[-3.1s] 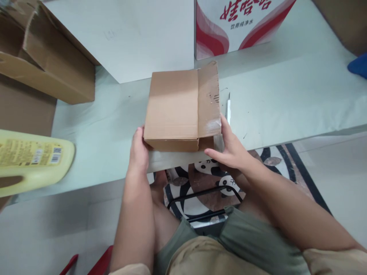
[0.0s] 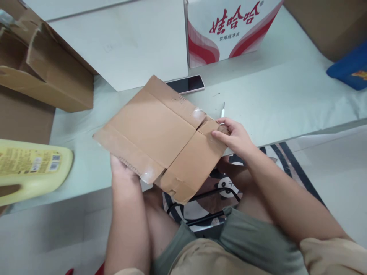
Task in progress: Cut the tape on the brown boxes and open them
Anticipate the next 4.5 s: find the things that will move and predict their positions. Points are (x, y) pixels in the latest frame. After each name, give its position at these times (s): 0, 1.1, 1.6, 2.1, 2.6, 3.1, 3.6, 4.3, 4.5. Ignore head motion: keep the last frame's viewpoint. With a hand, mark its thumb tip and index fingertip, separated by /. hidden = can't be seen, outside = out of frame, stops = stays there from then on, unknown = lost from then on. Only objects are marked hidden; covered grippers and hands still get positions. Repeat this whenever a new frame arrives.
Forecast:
brown cardboard box: (161, 139) outside (278, 23) stops
brown cardboard box: (49, 70) (49, 70) (49, 70) (49, 70) (55, 76) (158, 143) (174, 141) (176, 146) (177, 145)
left hand: (103, 129)/(129, 126) (141, 125)/(145, 124) (141, 128)/(138, 124) (93, 149)/(92, 150) (86, 148)/(82, 153) (31, 166)/(46, 148) (102, 132)/(116, 131) (125, 133)/(129, 117) (117, 134)/(123, 116)
right hand: (210, 132)/(211, 126) (357, 68)/(362, 70) (273, 80)/(272, 82) (129, 109)/(125, 107) (51, 95)/(55, 99) (166, 148)/(177, 155) (196, 147)/(199, 123) (196, 164)/(188, 155) (199, 162)/(192, 152)

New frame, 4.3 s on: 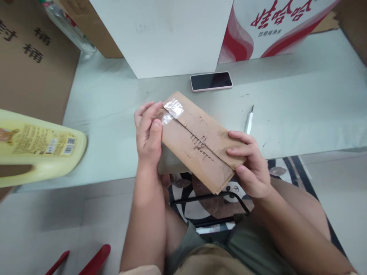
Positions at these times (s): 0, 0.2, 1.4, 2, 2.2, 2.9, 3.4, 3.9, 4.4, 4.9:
brown cardboard box: (198, 143) (199, 142) (186, 73) (200, 108) (194, 107) (194, 108) (201, 108) (201, 107) (201, 106) (205, 108)
white utility knife: (249, 122) (249, 122) (249, 122) (249, 122) (249, 122) (246, 127) (271, 135) (276, 145) (280, 150) (290, 153)
left hand: (158, 123)/(161, 106) (150, 122)/(155, 103) (153, 115)/(175, 128) (165, 128)/(165, 110) (182, 141)/(187, 121) (187, 140)/(187, 124) (210, 148)/(199, 123) (222, 152)/(205, 122) (221, 152)/(206, 122) (221, 157)/(204, 125)
right hand: (234, 167)/(225, 155) (238, 166)/(228, 152) (230, 176)/(220, 143) (219, 174)/(209, 155) (214, 177)/(203, 167) (235, 146)/(238, 144) (293, 159)/(278, 143) (287, 144)/(265, 139) (281, 151)/(266, 143) (286, 156)/(269, 148)

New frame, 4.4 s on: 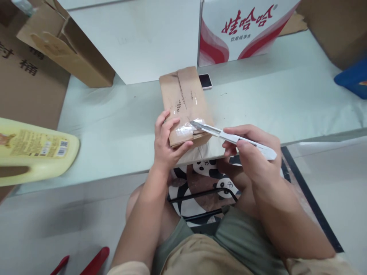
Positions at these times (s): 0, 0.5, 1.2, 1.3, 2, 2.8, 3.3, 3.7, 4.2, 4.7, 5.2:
brown cardboard box: (185, 107) (193, 109) (193, 110) (194, 107) (194, 109) (188, 117) (184, 118) (181, 114) (182, 127) (172, 132) (165, 107)
white utility knife: (232, 139) (242, 141) (256, 118) (236, 117) (224, 119) stops
left hand: (193, 145)/(179, 120) (193, 150)/(179, 123) (189, 155)/(176, 124) (185, 152)/(165, 121) (188, 150)/(177, 117) (148, 132)/(139, 127) unknown
right hand: (232, 139)/(221, 134) (236, 143)/(224, 138) (258, 120)/(251, 112) (224, 133)/(225, 120) (214, 144)/(211, 135) (217, 139)/(213, 120) (204, 148)/(203, 141) (221, 132)/(215, 130) (230, 125)/(223, 125) (225, 127)/(223, 129) (217, 136)/(215, 140)

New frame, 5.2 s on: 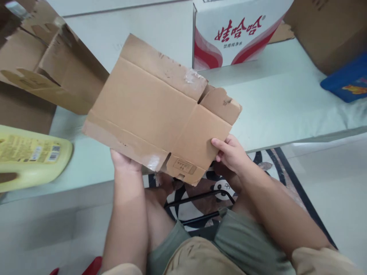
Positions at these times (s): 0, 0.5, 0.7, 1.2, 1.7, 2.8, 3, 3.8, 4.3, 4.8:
brown cardboard box: (161, 111) (350, 68) outside (282, 32) stops
brown cardboard box: (52, 67) (52, 67) (52, 67) (52, 67) (52, 67) (52, 67) (10, 90) (23, 138) (137, 136) (135, 141)
left hand: (110, 126)/(121, 118) (117, 125)/(132, 123) (115, 121)/(130, 123) (121, 118)/(135, 120) (107, 114)/(127, 122) (83, 135)/(93, 138) (79, 136)/(87, 139) (34, 135)/(79, 132) (116, 119)/(108, 110) (111, 136)/(115, 124)
right hand: (211, 139)/(210, 143) (321, 123)/(317, 135) (364, 62)/outside (239, 89)/(241, 85) (188, 100)/(184, 86) (73, 105)/(34, 71) (67, 101)/(55, 65) unknown

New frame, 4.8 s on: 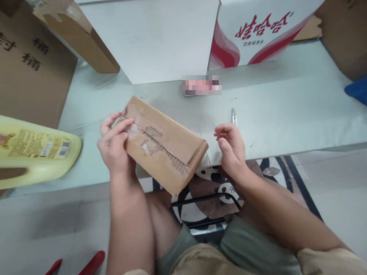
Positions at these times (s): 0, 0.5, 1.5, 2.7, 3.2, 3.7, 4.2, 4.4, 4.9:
brown cardboard box: (163, 145) (143, 100) (173, 121) (173, 122) (176, 122) (204, 148) (207, 152) stops
white utility knife: (234, 118) (234, 118) (234, 118) (234, 118) (236, 122) (221, 122) (228, 114) (274, 115) (230, 140)
left hand: (125, 135)/(130, 122) (112, 127)/(121, 129) (141, 126)/(131, 110) (160, 139)/(155, 118) (163, 143)/(161, 122) (193, 170)/(191, 151) (179, 143)/(188, 125) (181, 146)/(190, 124) (183, 148)/(188, 127)
right hand: (218, 138)/(212, 132) (190, 171)/(182, 135) (206, 157)/(197, 136) (223, 136)/(215, 124) (235, 129)/(228, 118) (210, 139)/(208, 127) (213, 132)/(218, 121) (256, 101)/(255, 106) (203, 140)/(199, 131)

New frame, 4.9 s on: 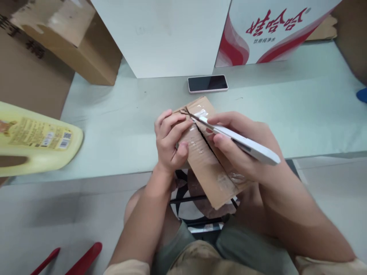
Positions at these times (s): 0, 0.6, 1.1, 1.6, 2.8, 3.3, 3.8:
brown cardboard box: (209, 153) (208, 152) (208, 152) (214, 151) (176, 119) (186, 123) (197, 118)
white utility knife: (238, 140) (223, 144) (246, 155) (269, 111) (258, 111) stops
right hand: (209, 138)/(205, 128) (206, 140)/(201, 132) (219, 144)/(216, 149) (252, 110)/(254, 98) (246, 148)/(214, 127) (232, 153)/(216, 126) unknown

